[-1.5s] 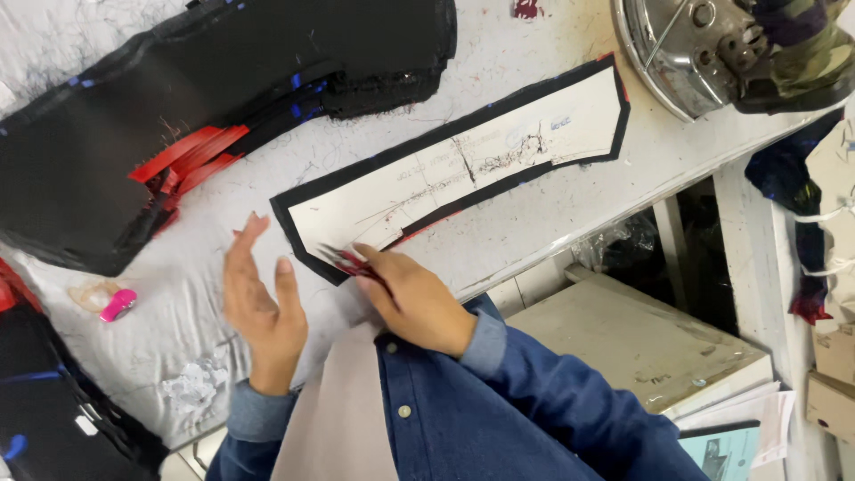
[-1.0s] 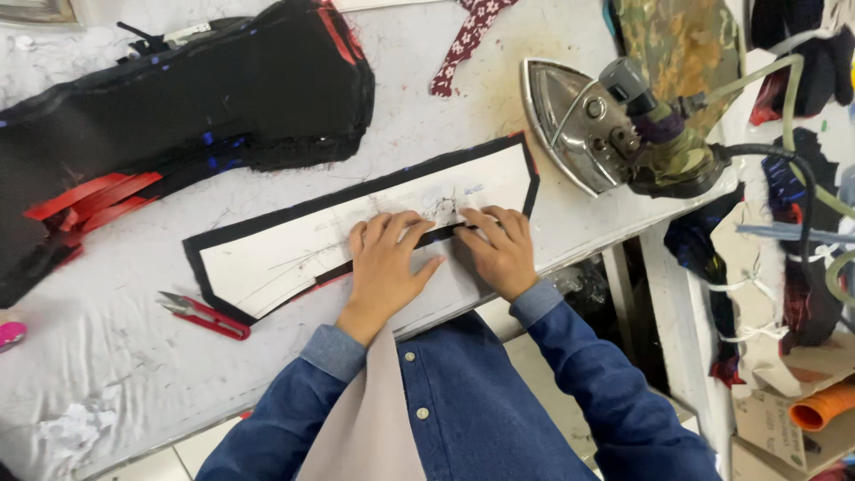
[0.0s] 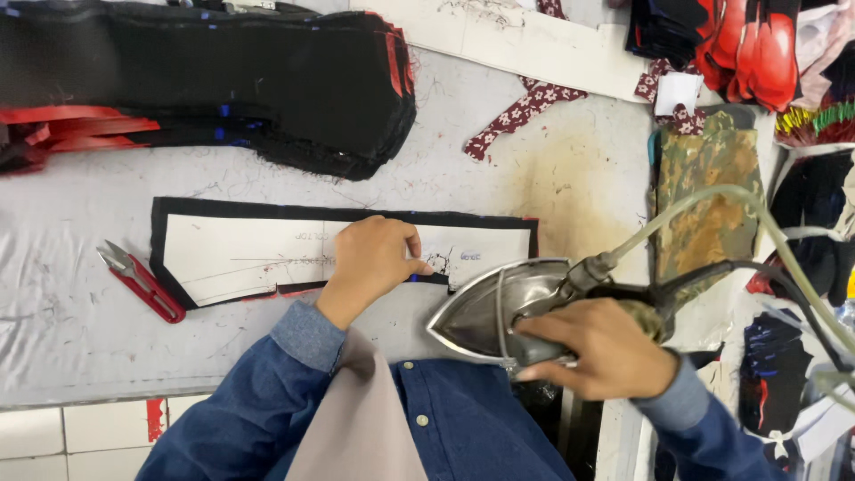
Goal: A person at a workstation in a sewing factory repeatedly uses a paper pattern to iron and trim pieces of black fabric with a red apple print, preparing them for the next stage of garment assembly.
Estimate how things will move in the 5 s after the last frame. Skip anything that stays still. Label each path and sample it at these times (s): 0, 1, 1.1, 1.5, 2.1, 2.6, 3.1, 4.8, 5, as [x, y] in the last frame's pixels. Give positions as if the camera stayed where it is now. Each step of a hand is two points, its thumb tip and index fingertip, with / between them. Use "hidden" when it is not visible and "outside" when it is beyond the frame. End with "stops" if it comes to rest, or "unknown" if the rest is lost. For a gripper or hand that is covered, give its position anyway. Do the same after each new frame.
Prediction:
white paper collar pattern: [325, 250] [349, 249] [350, 250] [303, 250] [313, 253] [227, 248] [318, 253] [327, 329] [327, 329]
steel steam iron: [534, 318] [511, 315] [493, 324] [400, 297] [420, 306] [293, 298] [451, 297] [532, 236] [532, 236]
black apple-print fabric piece: [341, 214] [345, 223] [344, 222] [304, 232] [316, 227] [286, 234] [316, 230] [397, 246] [348, 242]
left hand: [436, 277]/[416, 267] [358, 286]/[336, 261] [357, 282]/[335, 261] [281, 269]/[272, 250] [291, 281]/[264, 262] [162, 273]/[169, 255] [297, 297]/[234, 233] [236, 254]/[221, 260] [216, 253]/[183, 221]
right hand: [523, 388]/[517, 337] [494, 339]/[518, 310] [470, 363]/[489, 332] [372, 333]/[398, 292] [415, 355]/[425, 309] [275, 340]/[286, 289] [444, 323]/[466, 287] [469, 271]/[458, 261] [360, 288]/[339, 261]

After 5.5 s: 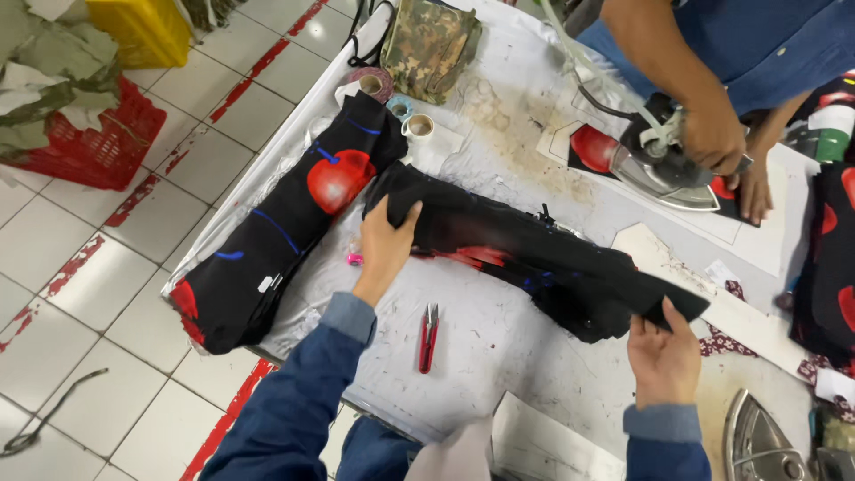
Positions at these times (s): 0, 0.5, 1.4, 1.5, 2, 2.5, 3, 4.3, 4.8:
black apple-print fabric piece: [528, 251] [501, 233] stops
black apple-print fabric piece: [291, 220] [291, 220] [291, 222] [289, 220] [293, 224] [308, 213] [274, 331] [318, 341] [318, 342]
small white sticker: [265, 283] [265, 283] [265, 283] [265, 283] [265, 283] [297, 320] [349, 379] [389, 382] hidden
left hand: [417, 211]/[414, 209] [387, 284]/[381, 267] [258, 309]/[249, 307] [256, 312]/[248, 308] [247, 301]/[235, 307] [297, 320]/[290, 326] [343, 407]/[337, 405] [383, 401]/[397, 400] [384, 401]/[392, 410]
right hand: [668, 311]/[672, 295] [559, 274]/[581, 261] [350, 272]/[349, 255] [342, 280]/[336, 268] [321, 300]/[315, 297] [290, 286]/[315, 294] [349, 375]/[341, 368] [395, 382]/[379, 372] [395, 392]/[388, 380]

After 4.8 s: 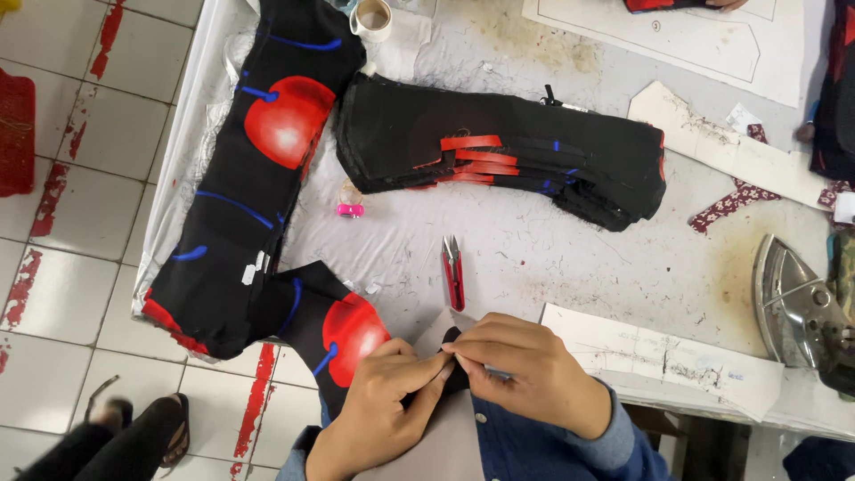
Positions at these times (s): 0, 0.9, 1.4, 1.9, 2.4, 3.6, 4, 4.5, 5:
small white sticker: hidden hidden hidden hidden [460, 362] [466, 337] [464, 343] [443, 357] [446, 359]
left hand: [447, 377]/[456, 382] [453, 381]/[442, 402] [450, 376]/[446, 394] [455, 383]/[458, 387] [457, 381]/[464, 372] [452, 376]/[466, 355] [461, 370]/[471, 379] [445, 380]/[453, 383] [445, 385]/[449, 390]
right hand: [461, 369]/[448, 357] [461, 392]/[450, 365] [461, 382]/[448, 362] [474, 376]/[457, 368] [474, 360]/[459, 357] [469, 345]/[457, 354] [476, 338]/[468, 347] [464, 362]/[446, 359] [460, 365]/[446, 363]

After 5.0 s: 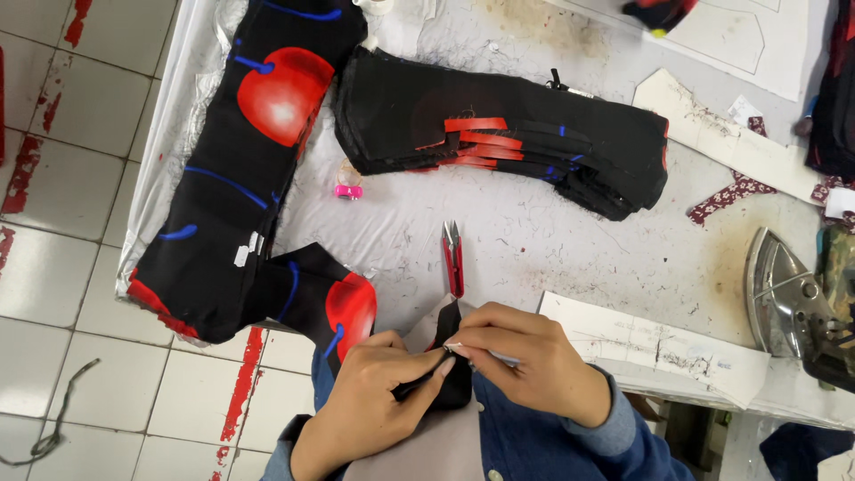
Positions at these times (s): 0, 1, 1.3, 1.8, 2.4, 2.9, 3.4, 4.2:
black apple-print fabric piece: [342, 307] [337, 304] [316, 327] outside [237, 364] [283, 384] [361, 393] [582, 407]
small white sticker: [452, 347] [429, 329] [432, 270] [329, 281] hidden hidden hidden hidden
left hand: [450, 374]/[453, 378] [420, 369]/[433, 358] [346, 379]/[355, 378] [112, 407]/[110, 406] [250, 351]/[249, 387] [304, 370]/[317, 355] [219, 361]/[206, 356] [554, 409]/[543, 401]
right hand: [466, 354]/[452, 352] [436, 333]/[427, 345] [440, 280]/[426, 280] [339, 301]/[332, 302] [348, 289]/[337, 299] [358, 332]/[354, 325] [387, 294]/[377, 276] [601, 407]/[586, 390]

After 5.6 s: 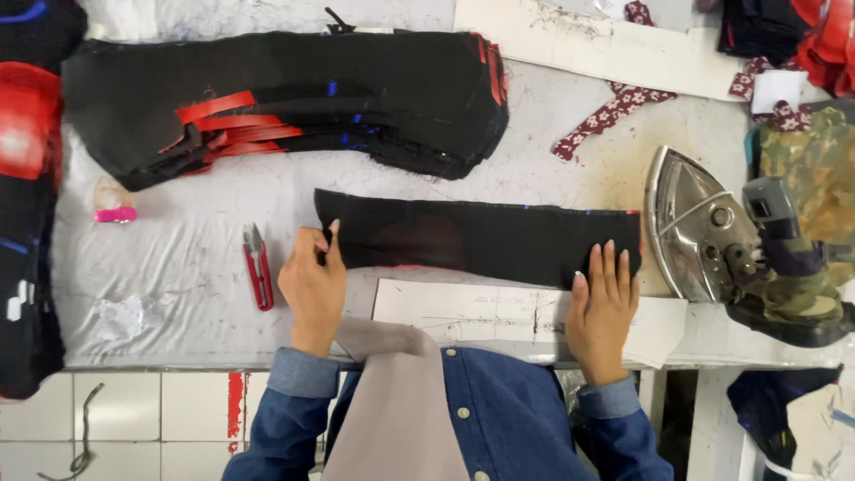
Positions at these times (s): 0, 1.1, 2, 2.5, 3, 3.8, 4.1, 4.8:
white paper collar pattern: [528, 318] [528, 318] [528, 318] [528, 318] [528, 318] [528, 318] [528, 318] [511, 327]
steel steam iron: [735, 240] [746, 234] [437, 247] [355, 238] [623, 253] [752, 237] stops
black apple-print fabric piece: [474, 240] [437, 245] [316, 229] [493, 244] [438, 241] [467, 238] stops
left hand: [337, 237]/[324, 260] [315, 269]/[314, 269] [292, 277]/[286, 273] [212, 310]/[198, 306] [336, 224]/[307, 234] [347, 215]/[325, 234] [375, 261]/[358, 253] [344, 273]/[339, 274]
right hand: [582, 284]/[596, 254] [780, 190]/[802, 230] [406, 298]/[416, 261] [283, 272]/[325, 235] [624, 259]/[633, 240] [610, 272]/[598, 260] [626, 287]/[612, 286] [509, 332]/[519, 323]

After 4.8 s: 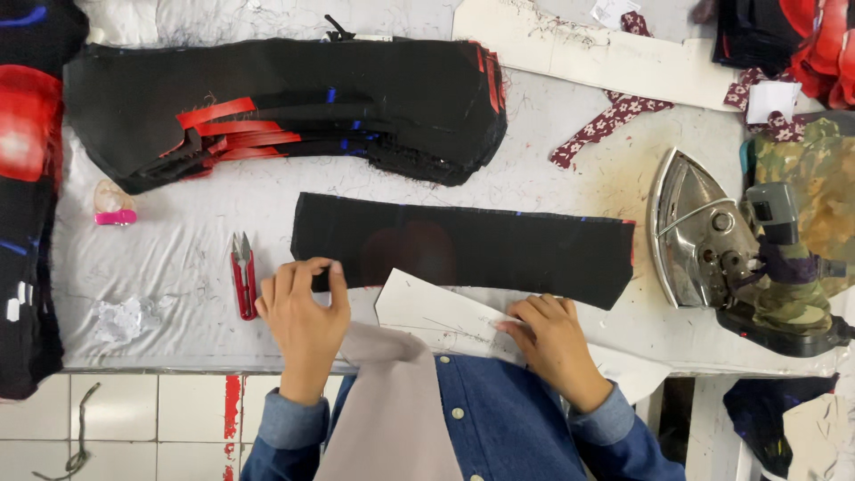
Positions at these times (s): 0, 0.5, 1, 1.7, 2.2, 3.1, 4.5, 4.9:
red thread snips: [243, 277] [243, 277] [243, 277] [243, 277] [243, 277] [243, 277] [241, 257] [303, 253]
white paper collar pattern: [501, 331] [472, 253] [466, 248] [468, 251] [465, 251] [463, 252] [459, 261] [459, 261]
black apple-print fabric piece: [461, 247] [467, 215] stops
left hand: [336, 277]/[331, 277] [334, 246]/[321, 240] [326, 243]/[308, 233] [336, 246]/[316, 238] [331, 239]/[314, 232] [322, 243]/[301, 230] [264, 272]/[234, 260] [291, 281]/[313, 290]
right hand: [499, 336]/[509, 328] [476, 233]/[503, 235] [532, 233]/[539, 228] [596, 317]/[598, 290] [595, 314]/[596, 287] [584, 315]/[585, 289] unknown

